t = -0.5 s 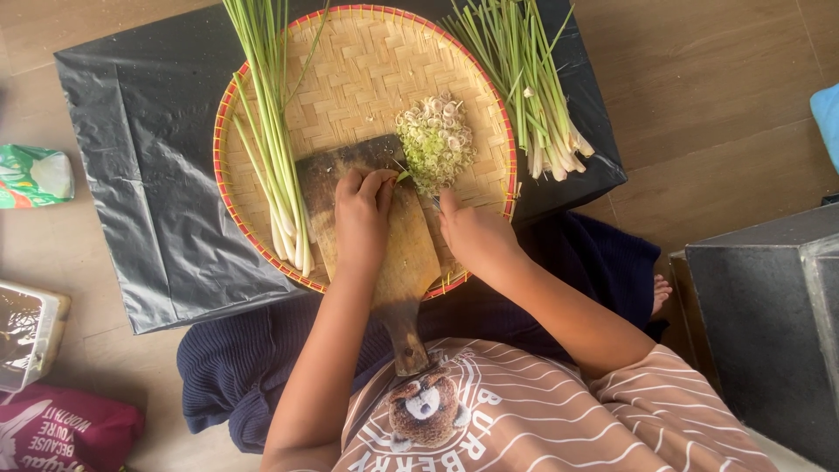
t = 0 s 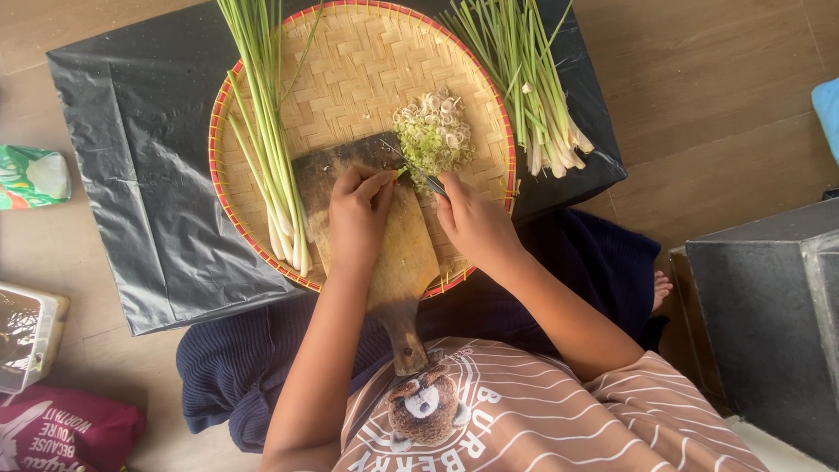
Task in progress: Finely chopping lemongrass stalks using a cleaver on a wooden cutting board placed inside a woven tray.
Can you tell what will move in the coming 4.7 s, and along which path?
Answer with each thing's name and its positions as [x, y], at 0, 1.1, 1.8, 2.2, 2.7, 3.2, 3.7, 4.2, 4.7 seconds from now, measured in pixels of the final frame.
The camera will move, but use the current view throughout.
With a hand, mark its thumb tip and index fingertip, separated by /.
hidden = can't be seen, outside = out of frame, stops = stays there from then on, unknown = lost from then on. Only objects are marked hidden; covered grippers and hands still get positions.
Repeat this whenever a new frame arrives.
small knife with dark handle: [427, 180] [412, 174] [420, 173] [411, 176] [409, 176] [415, 181] [417, 179] [407, 177] [416, 182]
right hand: [440, 200]/[442, 184] [442, 214]/[418, 177] [435, 200]/[425, 167] [432, 205]/[419, 189] [434, 207]/[417, 189] [444, 219]/[423, 191] [432, 204]/[425, 191] [429, 210]/[418, 194] [441, 218]/[427, 199]

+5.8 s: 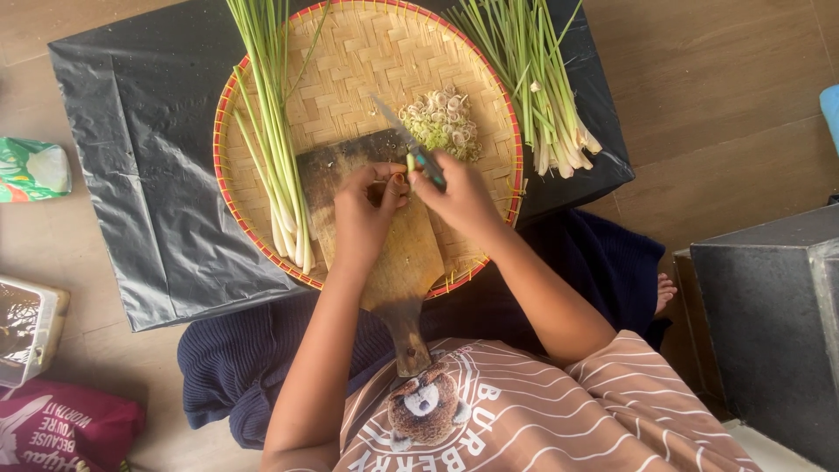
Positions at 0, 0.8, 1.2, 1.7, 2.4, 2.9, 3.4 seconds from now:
small knife with dark handle: [412, 144] [518, 57] [444, 117] [437, 130] [421, 171] [431, 163] [416, 185]
short green lemongrass piece: [410, 164] [511, 75] hidden hidden hidden hidden hidden
trimmed pale lemongrass stalk: [265, 181] [265, 181] [257, 168] [337, 174] [342, 205] [335, 208] [331, 214]
left hand: [399, 175]/[402, 171] [279, 171]/[274, 146] [263, 177]/[237, 153] [350, 167]/[345, 174] [251, 192]/[286, 185] [380, 185]/[390, 168] [390, 185]/[388, 180]
right hand: [411, 179]/[415, 179] [505, 78]/[523, 72] [450, 147]/[456, 134] [438, 155]/[439, 146] [436, 193]/[441, 177] [451, 188]/[451, 175] [439, 213]/[440, 196]

